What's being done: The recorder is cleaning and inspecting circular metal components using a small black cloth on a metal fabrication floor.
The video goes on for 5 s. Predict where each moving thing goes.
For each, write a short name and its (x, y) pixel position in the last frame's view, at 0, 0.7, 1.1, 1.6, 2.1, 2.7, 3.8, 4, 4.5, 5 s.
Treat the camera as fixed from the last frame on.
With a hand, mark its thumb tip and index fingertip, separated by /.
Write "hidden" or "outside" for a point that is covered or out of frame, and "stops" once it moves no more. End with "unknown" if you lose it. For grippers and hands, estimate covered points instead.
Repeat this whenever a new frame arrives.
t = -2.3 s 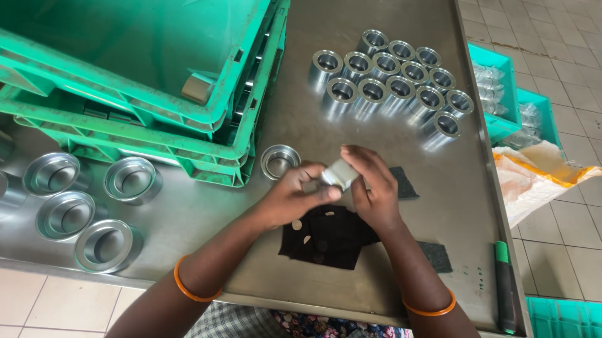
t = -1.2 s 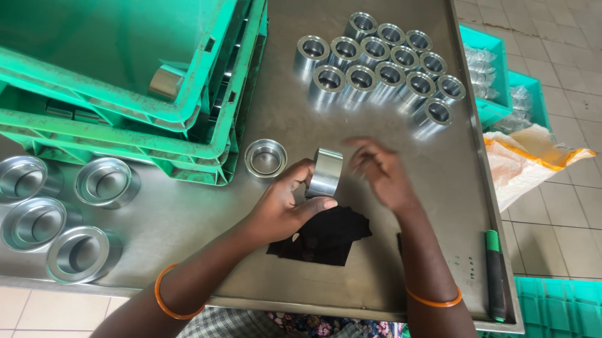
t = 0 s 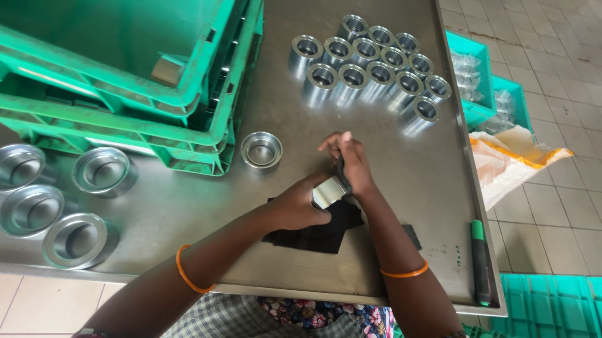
shiny metal ring: (329, 192) (324, 200) (324, 198) (320, 195) (317, 192) (318, 170) (305, 182) (314, 177) (316, 171) (298, 143)
dark green scouring pad: (341, 175) hidden hidden hidden hidden (335, 172) (332, 181) (332, 182) (342, 178) (351, 174)
left hand: (328, 216)/(341, 180) (323, 217)/(333, 195) (321, 216)/(336, 195) (323, 220)/(327, 204) (320, 215)/(328, 192) (318, 195)/(324, 168) (313, 195)/(321, 169) (312, 193)/(320, 166) (314, 192)/(322, 160) (297, 173)/(298, 150)
right hand: (352, 131)/(325, 149) (295, 146)/(281, 153) (297, 148)/(282, 153) (275, 178)/(271, 155) (273, 167)/(269, 151) (347, 109)/(318, 128) (298, 133)/(318, 143) (309, 123)/(321, 141) (321, 134)/(326, 143) (303, 150)/(291, 132)

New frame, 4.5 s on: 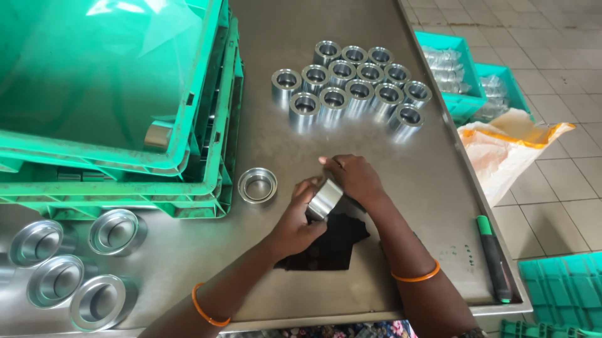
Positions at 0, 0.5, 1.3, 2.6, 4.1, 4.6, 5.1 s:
shiny metal ring: (325, 199) (302, 177) (306, 180) (278, 179) (264, 194) (270, 187) (260, 179)
left hand: (326, 220)/(329, 188) (305, 208)/(303, 185) (307, 211)/(304, 188) (250, 164)/(267, 171) (241, 165)/(263, 144) (245, 166)/(257, 147) (281, 190)/(274, 163)
right hand: (324, 161)/(330, 167) (308, 181)/(295, 165) (313, 180)/(302, 158) (302, 172)/(292, 152) (256, 243)/(252, 213) (306, 204)/(292, 192) (305, 164)/(303, 164)

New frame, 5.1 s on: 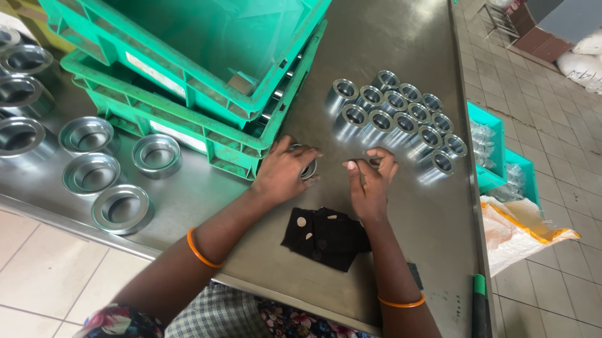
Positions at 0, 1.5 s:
shiny metal ring: (303, 161) (286, 113)
left hand: (317, 180)/(321, 153) (342, 144)/(337, 136)
right hand: (349, 164)/(345, 164) (356, 214)/(356, 175)

